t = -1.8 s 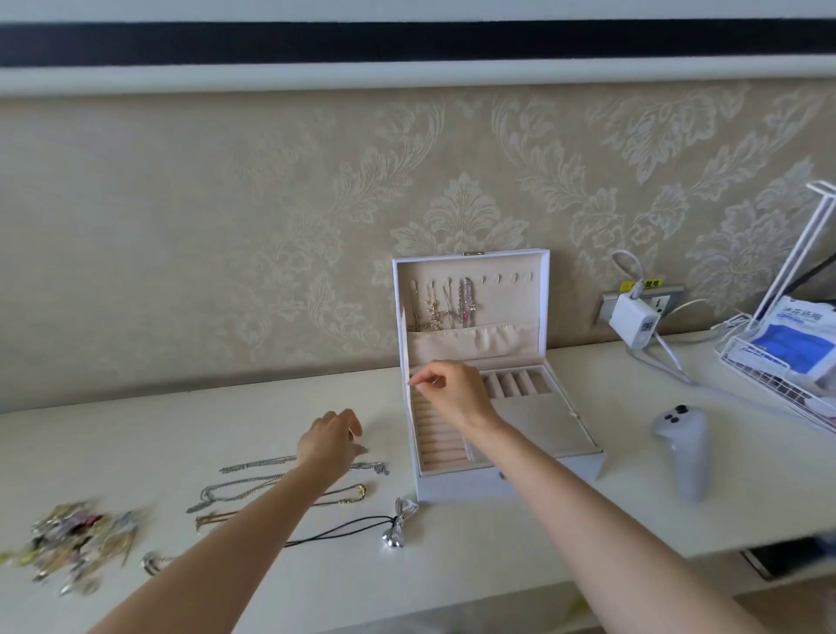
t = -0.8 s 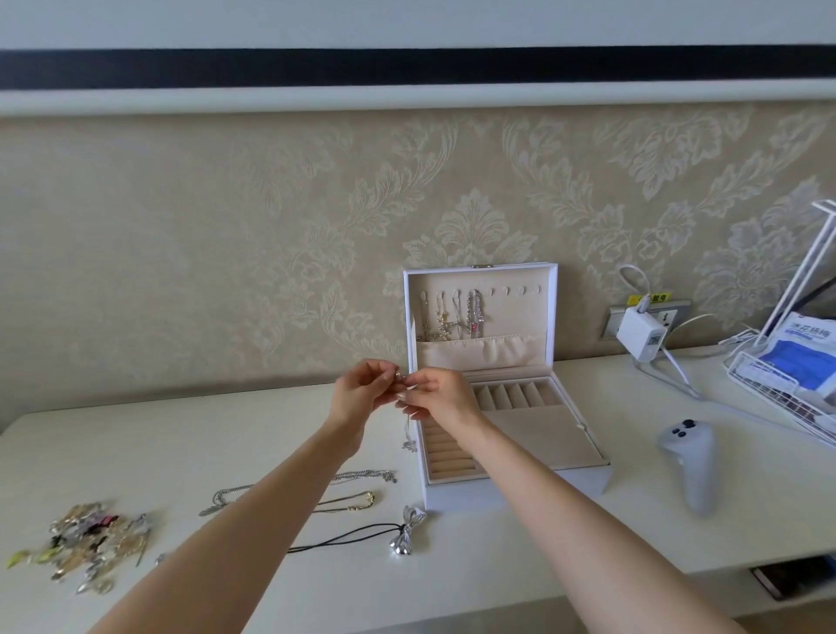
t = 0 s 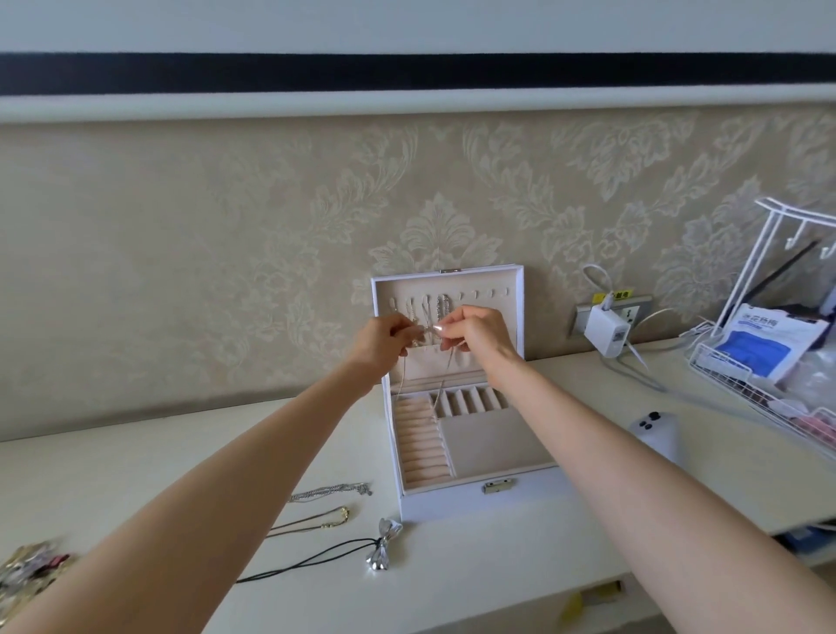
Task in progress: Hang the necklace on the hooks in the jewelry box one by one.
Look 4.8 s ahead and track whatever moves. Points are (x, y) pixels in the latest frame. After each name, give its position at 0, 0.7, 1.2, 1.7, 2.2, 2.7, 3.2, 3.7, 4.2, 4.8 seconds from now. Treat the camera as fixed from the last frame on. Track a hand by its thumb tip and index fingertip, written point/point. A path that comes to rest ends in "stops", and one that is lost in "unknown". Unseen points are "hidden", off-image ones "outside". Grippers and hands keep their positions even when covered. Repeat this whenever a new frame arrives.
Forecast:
short silver chain necklace: (428, 356) (451, 353) (445, 348) (448, 338) (457, 324) (458, 331) (460, 305) (463, 306) (462, 312) (467, 315)
left hand: (419, 327)/(419, 339) (453, 345)/(457, 350) (442, 325)/(445, 335) (443, 314)/(463, 305) (423, 306)/(429, 313) (460, 310)/(460, 323) (457, 300)/(454, 309) (448, 291)/(444, 306) (459, 327)/(461, 329) (456, 366)/(458, 349)
right hand: (442, 334)/(439, 331) (448, 341)/(442, 325) (467, 367)/(455, 341) (448, 334)/(435, 331) (475, 314)/(480, 323) (465, 336)/(447, 305) (465, 306)/(465, 309) (458, 287)/(472, 290) (456, 316)/(459, 319) (469, 339)/(471, 340)

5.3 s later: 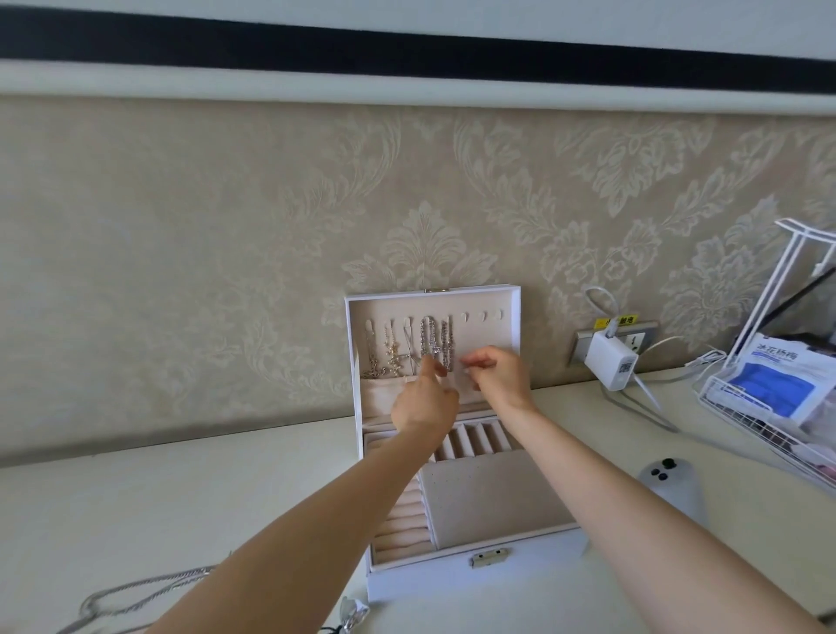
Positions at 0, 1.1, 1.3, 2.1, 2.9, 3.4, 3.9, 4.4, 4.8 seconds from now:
long silver chain necklace: (146, 591) (146, 591) (155, 611) (327, 460) (393, 459) (407, 451) (427, 472) (415, 482) (422, 466)
left hand: (442, 390)/(441, 370) (332, 543)/(320, 528) (319, 515)/(313, 515) (304, 436)/(289, 426) (364, 449)/(348, 444) (390, 461)/(381, 458) (423, 440)/(415, 423) (407, 419)/(413, 432) (409, 467)/(411, 495)
right hand: (470, 374)/(459, 364) (368, 475)/(356, 477) (369, 473)/(357, 474) (366, 445)/(366, 457) (422, 401)/(420, 406) (429, 396)/(427, 399) (415, 400)/(415, 400) (439, 402)/(441, 406) (447, 386)/(449, 394)

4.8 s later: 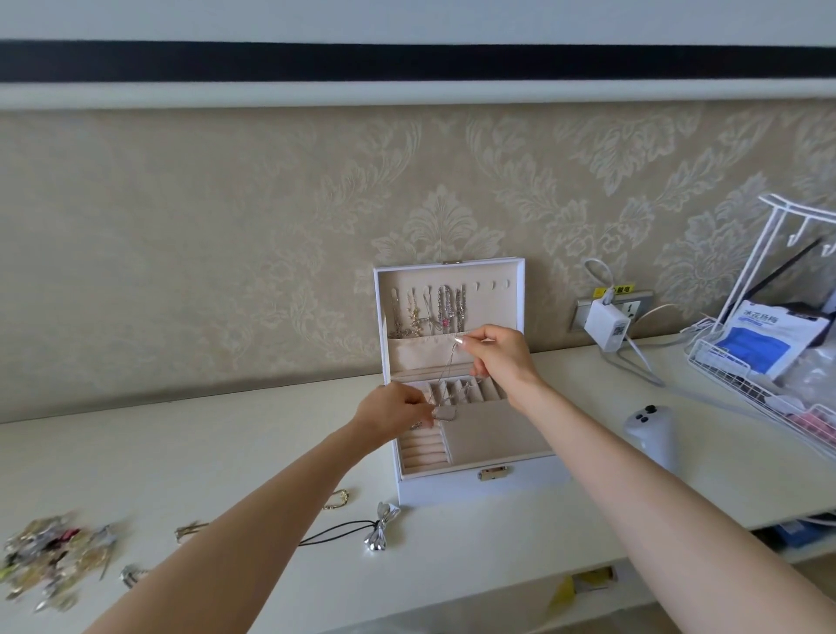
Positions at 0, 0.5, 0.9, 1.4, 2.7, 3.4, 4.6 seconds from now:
long silver chain necklace: (443, 386) (447, 398) (448, 412) (436, 410) (437, 379) (433, 378) (463, 353)
left hand: (430, 405)/(432, 425) (449, 398)/(463, 410) (429, 373)/(461, 409) (424, 385)/(445, 390) (407, 342)/(401, 360) (368, 377)/(365, 382) (460, 303)/(460, 314)
right hand: (461, 342)/(462, 348) (431, 362)/(429, 359) (430, 372)/(423, 370) (441, 382)/(428, 379) (464, 355)/(466, 372) (485, 345)/(491, 360) (480, 317)/(479, 320)

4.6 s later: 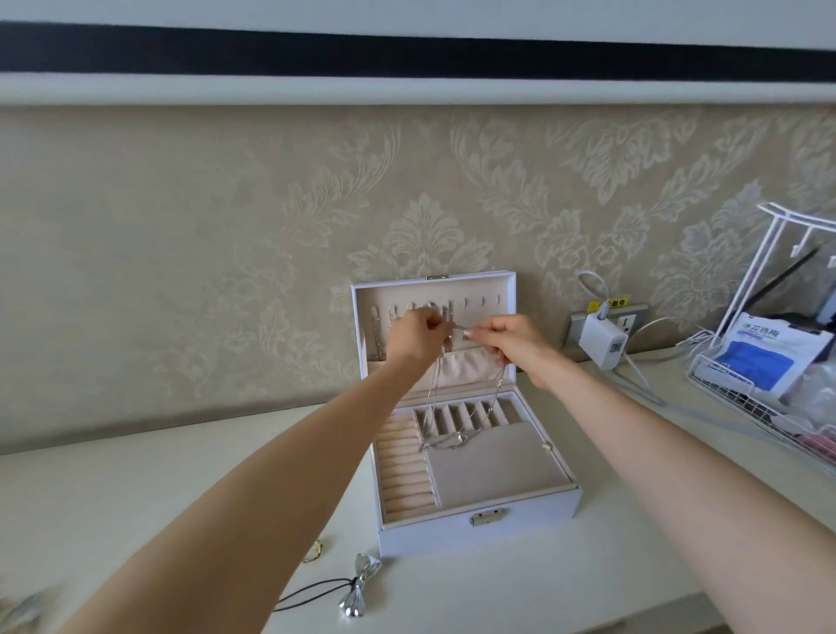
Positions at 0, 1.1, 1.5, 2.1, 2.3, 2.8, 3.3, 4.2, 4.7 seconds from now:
long silver chain necklace: (451, 379) (476, 348) (465, 335) (471, 349) (468, 326) (464, 326) (468, 331) stops
gold chain necklace: (312, 552) (312, 552) (312, 552) (312, 552) (312, 552) (312, 552) (312, 552) (367, 495) (423, 427)
left hand: (446, 322)/(446, 333) (460, 312)/(454, 327) (460, 375)/(467, 360) (454, 384)/(454, 349) (455, 379)/(453, 350) (453, 382)/(456, 351) (353, 438)/(346, 435) (367, 423)/(363, 429) (366, 397)/(362, 387)
right hand: (469, 336)/(468, 340) (472, 320)/(479, 329) (456, 353)/(453, 361) (479, 387)/(494, 401) (477, 338)/(481, 341) (483, 350)/(477, 338) (423, 416)/(411, 417) (393, 450)/(374, 412) (411, 403)/(400, 425)

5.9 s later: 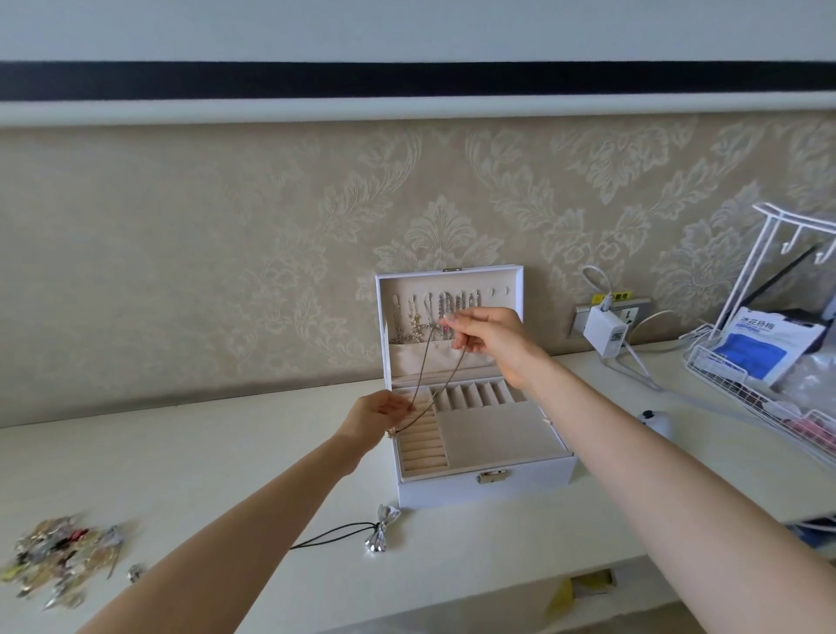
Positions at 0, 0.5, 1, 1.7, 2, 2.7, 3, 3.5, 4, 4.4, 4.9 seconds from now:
gold chain necklace: (432, 375) (461, 367) (458, 357) (445, 363) (450, 366) (450, 364) (465, 368) (486, 335) (499, 316) stops
left hand: (403, 412)/(413, 406) (454, 332)/(450, 329) (451, 333)/(467, 343) (434, 335)/(444, 344) (434, 331)/(441, 337) (431, 337)/(440, 338) (471, 356)/(465, 339) (476, 306)/(470, 307) (480, 287)/(472, 295) (476, 293)/(470, 302) (486, 324)/(480, 327)
right hand: (446, 321)/(443, 325) (455, 317)/(453, 303) (455, 322)/(453, 309) (466, 390)/(466, 382) (475, 407)/(470, 394) (461, 353)/(459, 334) (472, 347)/(469, 333) (495, 317)/(491, 316) (496, 284)/(502, 289) (503, 291)/(498, 291) (496, 322)/(489, 319)

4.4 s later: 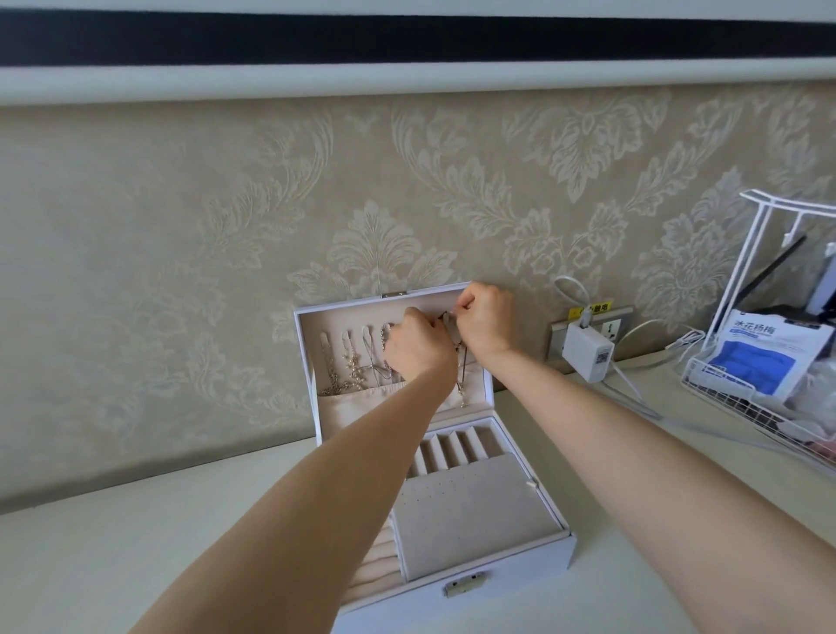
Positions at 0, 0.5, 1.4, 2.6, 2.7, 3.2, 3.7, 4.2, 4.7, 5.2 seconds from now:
gold chain necklace: (458, 350) (452, 348) (450, 355) (445, 342) (447, 339) (443, 344) stops
black cord necklace with silver pendant: outside outside outside outside outside outside outside outside outside (330, 501)
left hand: (430, 320)/(424, 330) (446, 357)/(438, 361) (443, 403)/(444, 370) (436, 403)/(440, 376) (435, 407)/(442, 379) (433, 407)/(444, 375) (425, 408)/(435, 384) (341, 514)/(331, 513) outside/(312, 629) (343, 480)/(327, 498)
right hand: (464, 314)/(457, 314) (458, 353)/(449, 350) (458, 392)/(456, 394) (455, 365)/(459, 357) (457, 362)/(463, 355) (464, 375)/(460, 376) (466, 395)/(466, 390) (379, 485)/(376, 484) (321, 552)/(341, 531) (325, 528)/(307, 487)

